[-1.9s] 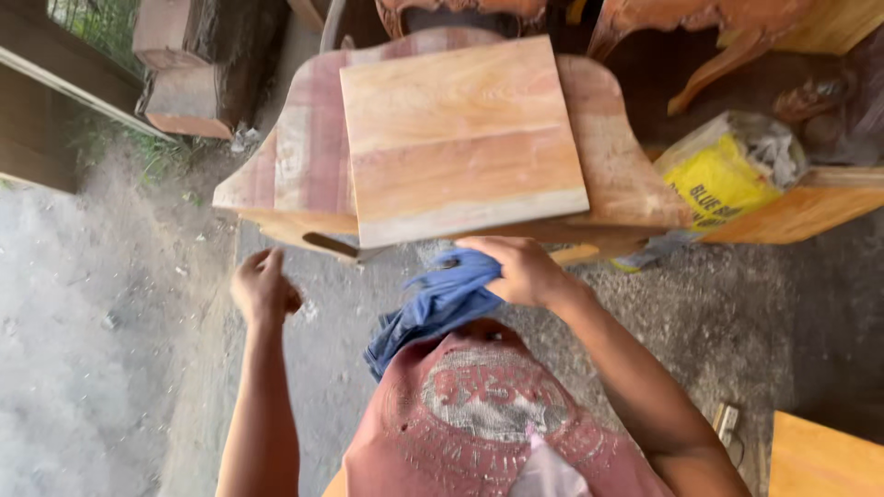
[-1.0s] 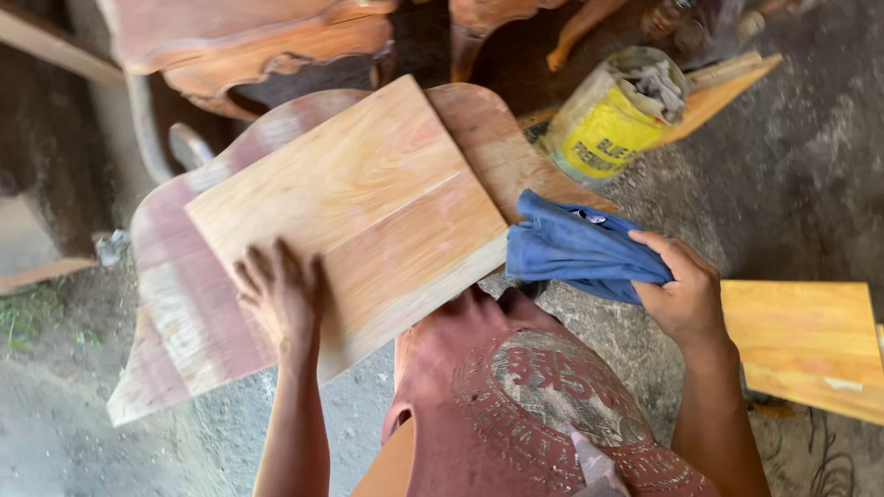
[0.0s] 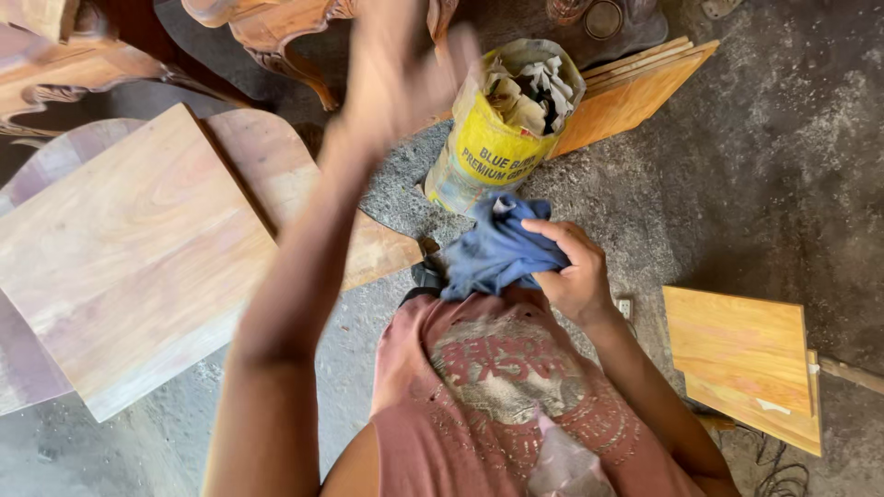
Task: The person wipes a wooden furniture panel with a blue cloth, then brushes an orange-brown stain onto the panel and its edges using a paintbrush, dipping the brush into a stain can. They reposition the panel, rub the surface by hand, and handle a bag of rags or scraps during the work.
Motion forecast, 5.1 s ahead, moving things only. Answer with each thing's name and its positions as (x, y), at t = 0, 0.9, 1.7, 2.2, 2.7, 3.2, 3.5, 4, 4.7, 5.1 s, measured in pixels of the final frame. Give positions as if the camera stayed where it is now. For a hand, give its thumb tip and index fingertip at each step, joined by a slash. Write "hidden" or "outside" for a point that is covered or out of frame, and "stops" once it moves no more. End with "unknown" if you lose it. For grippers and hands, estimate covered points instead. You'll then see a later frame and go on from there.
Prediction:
blue cloth: (500, 251) (400, 90) (390, 78) stops
yellow-handled paintbrush: hidden hidden outside outside outside (488, 63) (390, 130) (197, 263) (244, 269) (192, 313)
left hand: (496, 141)/(480, 54) (409, 107)/(370, 74) (520, 203)/(513, 172) (531, 200)/(527, 168) (526, 195)/(522, 161) (429, 230)/(412, 202) (345, 283)/(322, 261) (227, 381)/(205, 367) (75, 370)/(66, 361) (39, 306)/(0, 293)
right hand: (539, 258)/(531, 222) (436, 74)/(420, 46) outside outside outside outside outside (196, 247)/(203, 245) (246, 274)/(252, 268) (197, 324)/(198, 314)

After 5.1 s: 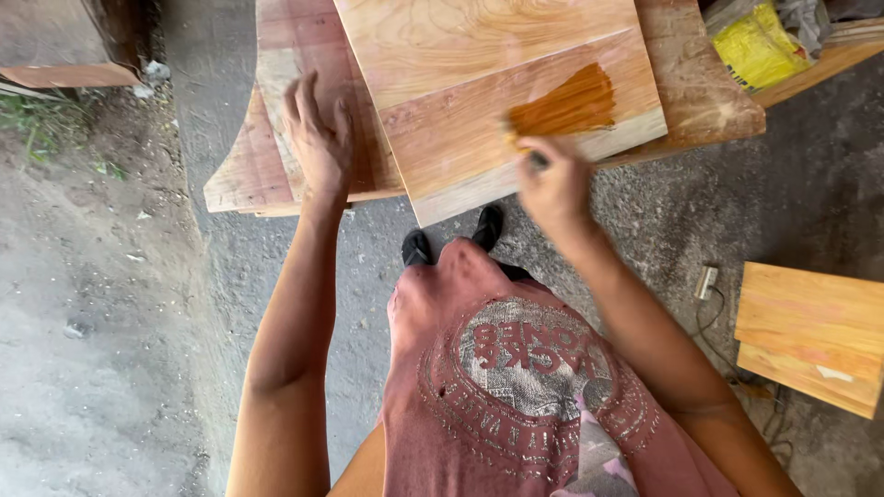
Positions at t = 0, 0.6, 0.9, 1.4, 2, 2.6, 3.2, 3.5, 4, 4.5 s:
yellow-handled paintbrush: (522, 144) (472, 151) (510, 151) (489, 186) (460, 216) (550, 173) (671, 124) (570, 142) (518, 73) (574, 76)
left hand: (340, 102)/(316, 71) (324, 85)/(293, 60) (268, 128)/(257, 112) (280, 168)/(264, 151) (358, 90)/(325, 64) (376, 103)/(344, 73) (367, 103)/(334, 71) (421, 138)/(431, 140) (531, 97)/(542, 107) (582, 103)/(582, 121)
right hand: (524, 157)/(529, 146) (503, 150)/(503, 140) (512, 156)/(515, 147) (497, 187)/(496, 176) (484, 223)/(483, 215) (584, 175)/(587, 167) (649, 136)/(653, 129) (562, 169)/(577, 149) outside outside

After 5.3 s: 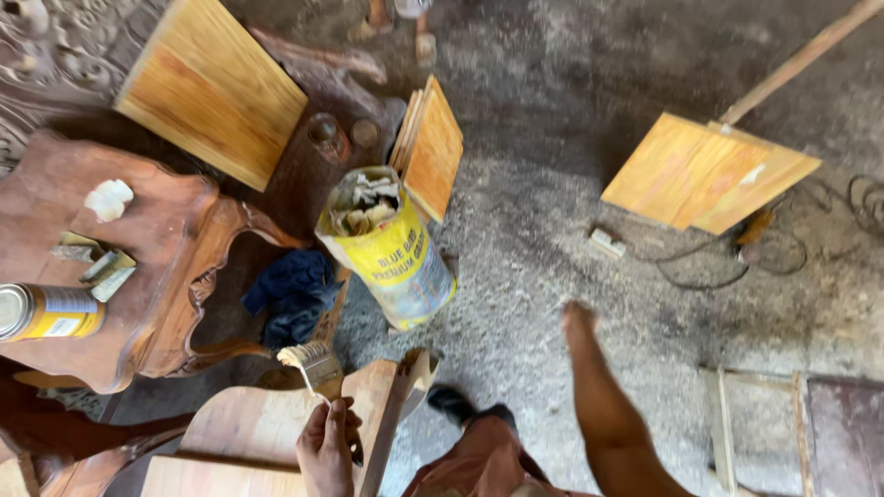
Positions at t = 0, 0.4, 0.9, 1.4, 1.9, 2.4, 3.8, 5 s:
yellow-handled paintbrush: (326, 382) (307, 393) outside outside (326, 436) outside outside outside
left hand: (336, 404)/(350, 403) (321, 418)/(337, 415) outside outside outside outside outside outside
right hand: (577, 276)/(570, 287) outside (368, 489)/(344, 471) outside (317, 433)/(316, 426) outside outside outside

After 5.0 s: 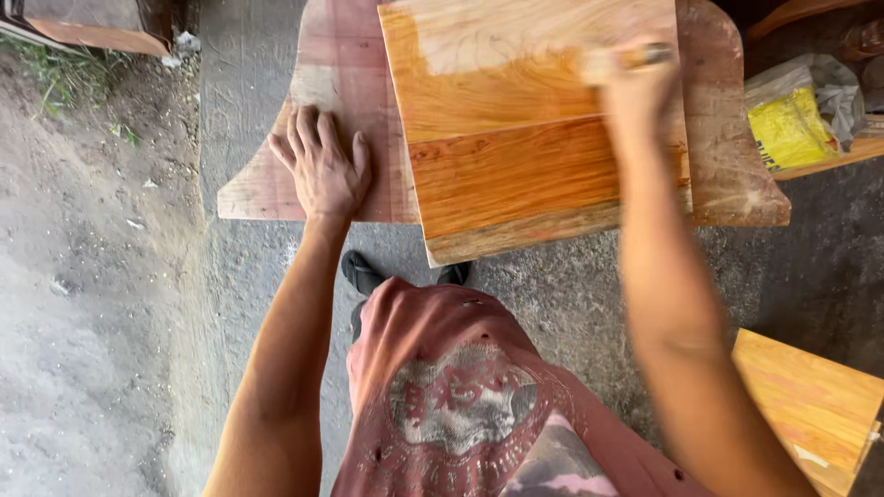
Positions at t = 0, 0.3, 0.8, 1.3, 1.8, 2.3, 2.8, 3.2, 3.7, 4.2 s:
yellow-handled paintbrush: (619, 61) (415, 68) (400, 19) outside outside outside (653, 44) (691, 78) (699, 135) hidden
right hand: (603, 40)/(605, 47) (421, 42)/(432, 49) (410, 2)/(415, 4) outside outside outside (673, 28)/(677, 26) (674, 88)/(675, 92) (674, 141)/(674, 144) unknown

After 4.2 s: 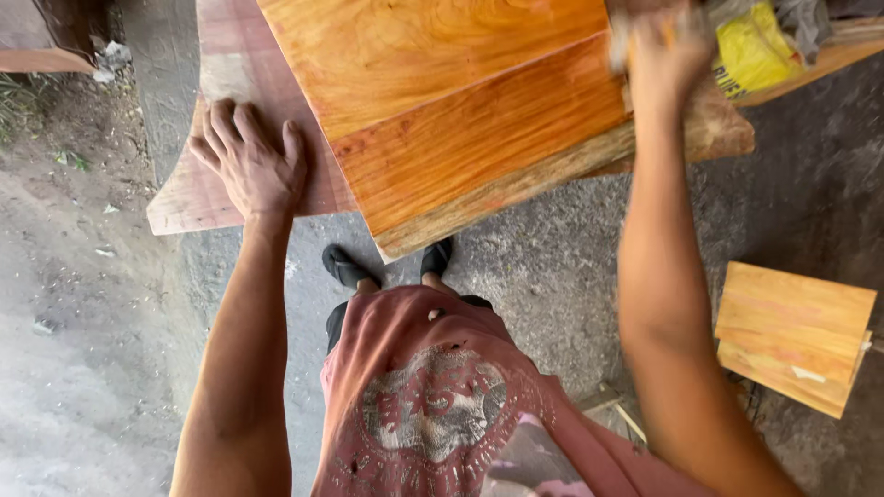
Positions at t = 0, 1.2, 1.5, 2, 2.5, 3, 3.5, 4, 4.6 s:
rectangular wooden panel: (449, 94) (449, 94) (449, 94) (449, 94) (449, 94) (449, 94) (492, 114) (474, 159) (453, 209)
yellow-handled paintbrush: hidden (398, 272) (369, 231) (381, 284) (619, 181) (556, 183) (675, 172) (627, 194) (447, 285)
left hand: (294, 128)/(248, 110) (308, 110)/(263, 88) (303, 109)/(259, 84) (306, 104)/(265, 86) (308, 110)/(267, 95) (279, 128)/(261, 114) (360, 219)/(360, 219) (325, 248)/(340, 246) (358, 255)/(347, 243)

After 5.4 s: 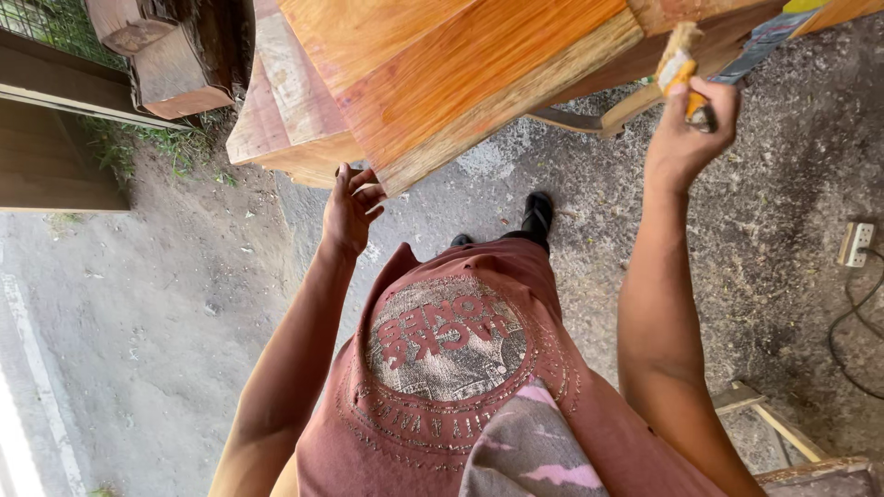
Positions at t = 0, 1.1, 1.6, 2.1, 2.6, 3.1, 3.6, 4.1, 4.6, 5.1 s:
rectangular wooden panel: (442, 62) hidden hidden hidden outside (458, 24) (467, 43) (453, 41) outside outside
yellow-handled paintbrush: (685, 83) (659, 66) outside (623, 94) (753, 43) (764, 123) (684, 153) (762, 112) (843, 34) outside
right hand: (655, 88)/(665, 90) (664, 65)/(676, 54) (598, 33)/(599, 28) (621, 122)/(624, 104) (748, 74)/(789, 51) (766, 137)/(784, 128) (687, 167)/(701, 152) (761, 122)/(782, 110) (842, 30)/(859, 17) outside

